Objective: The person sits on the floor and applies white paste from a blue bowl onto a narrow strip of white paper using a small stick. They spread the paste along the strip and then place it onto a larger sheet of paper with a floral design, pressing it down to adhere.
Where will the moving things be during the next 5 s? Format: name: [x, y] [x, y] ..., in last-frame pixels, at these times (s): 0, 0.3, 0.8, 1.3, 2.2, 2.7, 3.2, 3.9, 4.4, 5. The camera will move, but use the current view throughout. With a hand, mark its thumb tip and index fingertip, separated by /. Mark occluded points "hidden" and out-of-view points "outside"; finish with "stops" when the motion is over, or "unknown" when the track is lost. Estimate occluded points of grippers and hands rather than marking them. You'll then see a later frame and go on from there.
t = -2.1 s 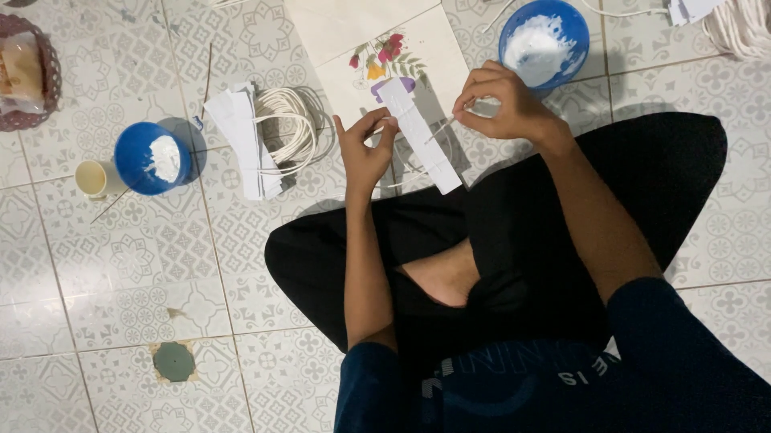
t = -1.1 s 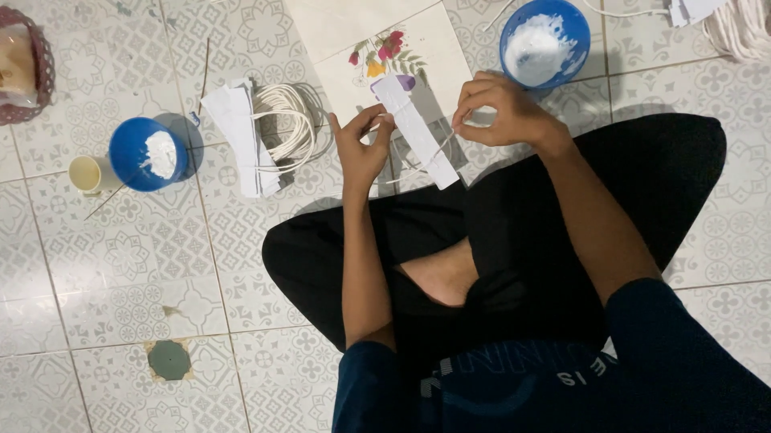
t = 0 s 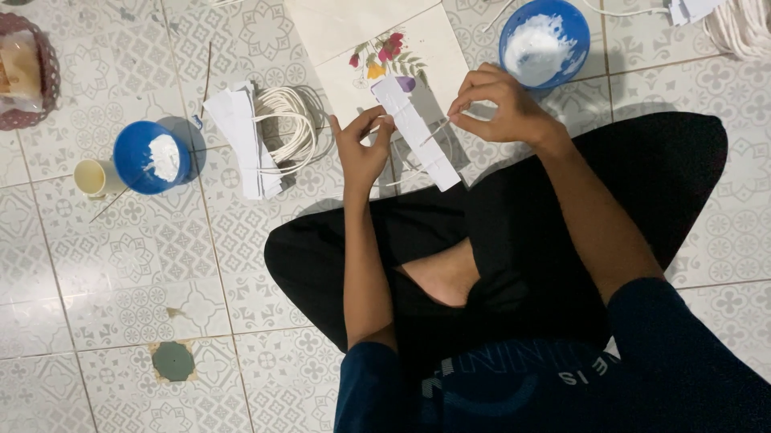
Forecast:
small paste stick: [436, 131] [436, 133] [444, 135] [442, 139] [446, 153] [448, 148] [443, 150] [442, 145] [443, 150] [435, 136]
right hand: [455, 119]/[456, 116] [454, 120]/[456, 119] [461, 119]/[462, 117] [457, 124]/[458, 123] [461, 134]/[461, 134] [465, 131]/[465, 129] [459, 131]/[456, 132] [462, 128]/[459, 128] [461, 129]/[460, 130] [451, 125]/[454, 124]

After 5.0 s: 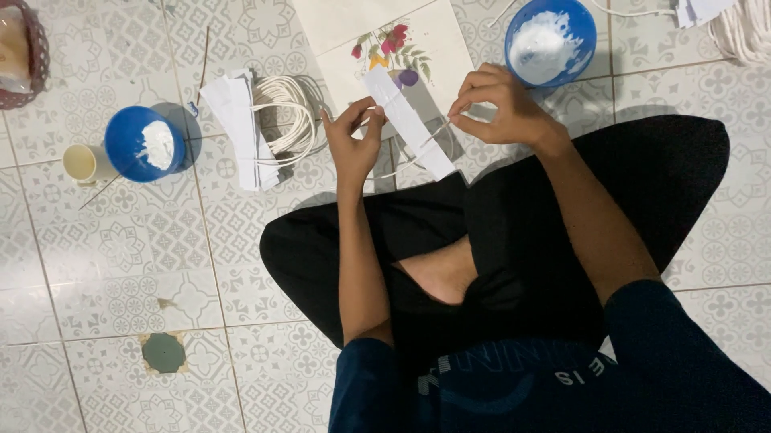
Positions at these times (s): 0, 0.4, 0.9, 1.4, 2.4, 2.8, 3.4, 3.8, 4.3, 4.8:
white paper strip with cord handle: [410, 123] [409, 122] [410, 124] [409, 125] [437, 142] [436, 140] [432, 137] [432, 138] [429, 136] [426, 134]
small paste stick: [437, 130] [438, 131] [443, 132] [445, 128] [450, 102] [448, 101] [444, 101] [441, 117] [442, 119] [441, 124]
left hand: [381, 111]/[379, 105] [383, 112]/[380, 104] [382, 111]/[379, 104] [382, 112]/[378, 105] [415, 124]/[416, 116] [414, 123]/[413, 115] [410, 121]/[407, 114] [408, 121]/[407, 113] [406, 120]/[406, 112] [402, 117]/[401, 109]
right hand: [455, 119]/[458, 118] [456, 117]/[458, 117] [458, 117]/[462, 117] [461, 113]/[463, 114] [463, 91]/[467, 90] [463, 91]/[467, 90] [461, 91]/[463, 91] [459, 102]/[461, 101] [459, 104]/[461, 104] [459, 111]/[461, 109]

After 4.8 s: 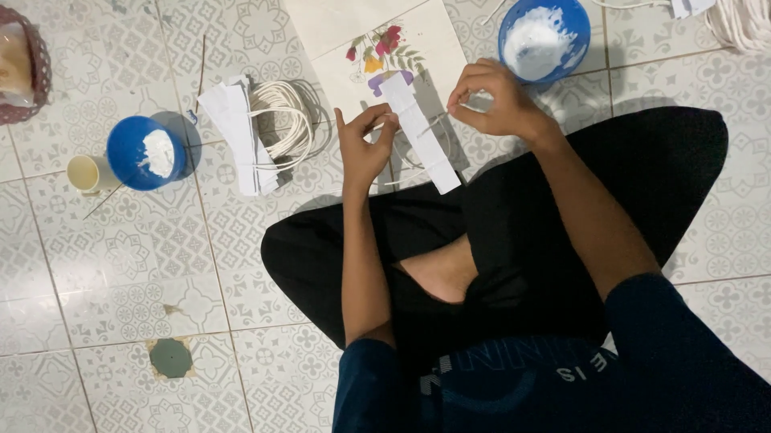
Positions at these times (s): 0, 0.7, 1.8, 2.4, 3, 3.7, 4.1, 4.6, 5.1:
small paste stick: [436, 123] [436, 132] [429, 116] [428, 117] [428, 116] [434, 106] [433, 122] [440, 135] [437, 135]
left hand: [396, 118]/[395, 110] [388, 116]/[388, 109] [389, 118]/[389, 110] [390, 115]/[388, 110] [391, 118]/[389, 111] [392, 118]/[391, 110] [388, 114]/[387, 109] [382, 116]/[382, 110] [377, 118]/[379, 110]

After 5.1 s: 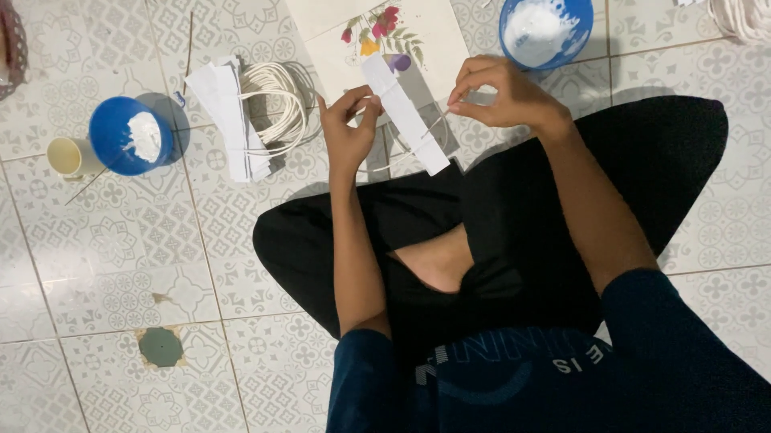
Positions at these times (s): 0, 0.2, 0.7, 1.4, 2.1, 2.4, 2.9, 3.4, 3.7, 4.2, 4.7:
white paper strip with cord handle: [405, 114] [405, 114] [405, 116] [403, 115] [397, 102] [395, 83] [410, 51] [593, 31] [598, 35] [587, 15] outside
small paste stick: [437, 121] [435, 124] [432, 120] [436, 121] [473, 62] [549, 39] stops
left hand: [374, 104]/[376, 95] [374, 103]/[375, 95] [374, 102]/[377, 95] [375, 102]/[376, 97] [369, 97]/[367, 92] [359, 93]/[361, 86] [378, 89]/[383, 84] [382, 121]/[371, 94] [394, 110]/[383, 89] [401, 107]/[388, 81] [376, 108]/[348, 116]
right hand: [454, 111]/[455, 104] [455, 114]/[457, 107] [451, 108]/[452, 102] [454, 110]/[454, 104] [496, 59]/[496, 51] [572, 27]/[570, 20] [446, 87]/[435, 91] [595, 3]/[579, 5] [605, 15]/[592, 11] [605, 4]/outside [593, 10]/[580, 3]

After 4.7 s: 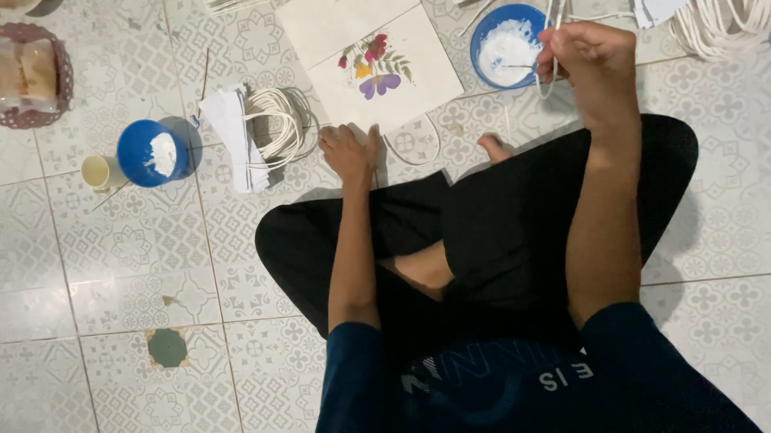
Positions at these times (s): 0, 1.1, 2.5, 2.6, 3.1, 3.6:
white paper strip with cord handle: [551, 30] [570, 40] [442, 135] [423, 157] [407, 144] [400, 138]
floral paper bag: [364, 52] [331, 140] [341, 73] [337, 74] [320, 76] [301, 77]
left hand: [376, 128]/[351, 135] [432, 124]/[408, 100] [369, 124]/[367, 120] stops
right hand: [551, 41]/[542, 34] [581, 32]/[567, 28] [478, 151]/[470, 151] [456, 170]/[447, 172] [421, 164]/[444, 177] [411, 162]/[431, 176]

